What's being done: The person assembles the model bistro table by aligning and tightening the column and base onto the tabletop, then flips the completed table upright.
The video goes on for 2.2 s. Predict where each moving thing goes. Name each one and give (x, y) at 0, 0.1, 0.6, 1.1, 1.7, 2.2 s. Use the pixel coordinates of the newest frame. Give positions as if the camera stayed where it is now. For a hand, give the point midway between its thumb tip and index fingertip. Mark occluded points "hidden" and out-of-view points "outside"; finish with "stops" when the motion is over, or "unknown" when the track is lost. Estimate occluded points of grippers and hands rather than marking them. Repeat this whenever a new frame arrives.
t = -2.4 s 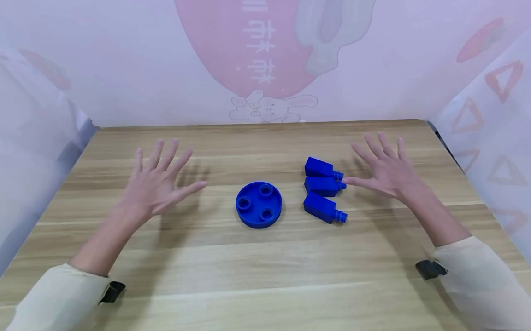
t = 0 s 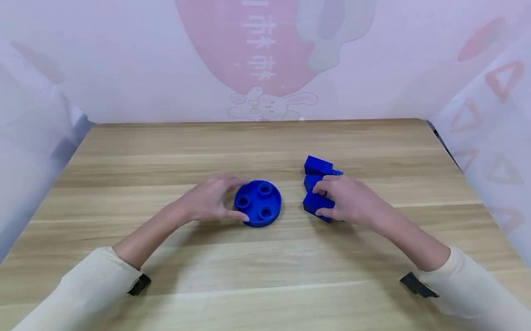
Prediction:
blue square leg with threaded end: (319, 206) (318, 206) (317, 204) (302, 186) (285, 181) (272, 188)
right hand: (305, 204) (305, 203) (304, 198) (290, 180) (276, 178) (267, 187)

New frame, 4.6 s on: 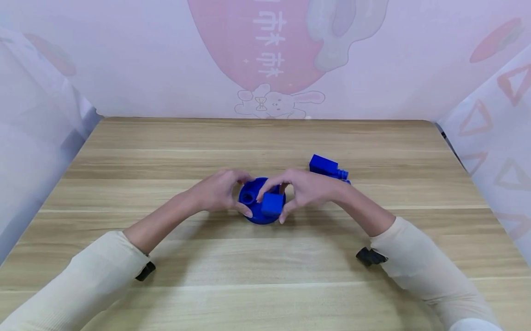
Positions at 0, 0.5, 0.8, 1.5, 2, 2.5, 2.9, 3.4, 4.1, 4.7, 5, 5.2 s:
blue square leg with threaded end: (270, 206) (265, 201) (262, 203) (271, 195) (271, 196) (276, 202) (276, 204) stops
right hand: (259, 211) (253, 207) (250, 203) (263, 201) (257, 192) (274, 207) (266, 201) (266, 208) stops

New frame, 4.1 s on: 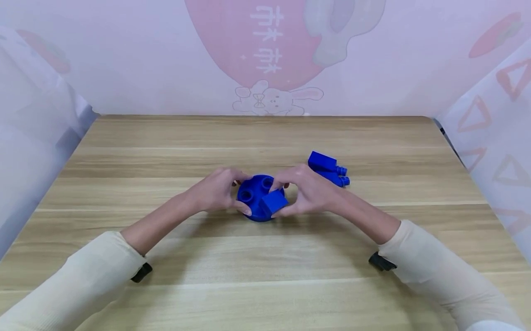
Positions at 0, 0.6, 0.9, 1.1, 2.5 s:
blue square leg with threaded end: (273, 203) (272, 203) (273, 204) (273, 203) (260, 200)
left hand: (242, 194) (243, 194) (243, 194) (243, 194) (254, 202)
right hand: (263, 206) (263, 206) (263, 207) (263, 206) (307, 179)

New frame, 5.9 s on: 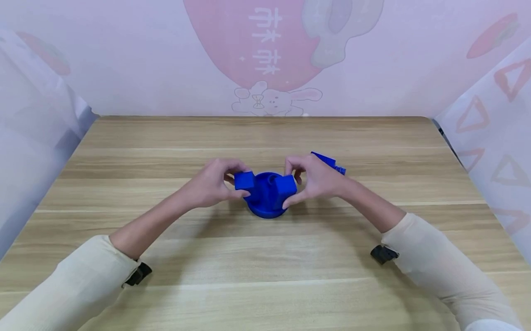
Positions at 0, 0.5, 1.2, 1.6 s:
right hand: (278, 194) (276, 193) (274, 201) (272, 204)

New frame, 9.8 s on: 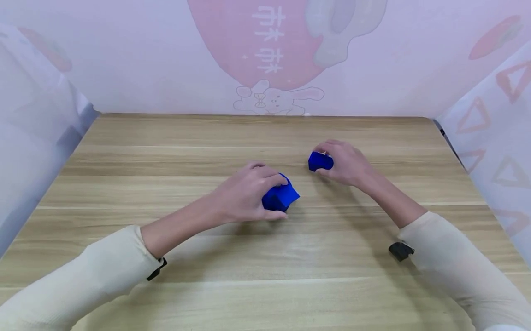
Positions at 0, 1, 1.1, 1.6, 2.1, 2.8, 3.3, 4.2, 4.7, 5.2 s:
blue square leg with threaded end: (284, 196) (264, 196) (262, 194) (259, 192) (257, 188) stops
blue square leg with threaded end: (322, 162) (320, 162) (319, 161) (310, 161) (299, 164) (291, 177) (293, 181) (289, 186) (289, 187) (283, 182)
left hand: (275, 200) (258, 196) (254, 194) (252, 195) (248, 187) stops
right hand: (306, 162) (306, 157) (305, 157) (297, 155) (289, 162) (283, 176) (282, 181) (275, 190) stops

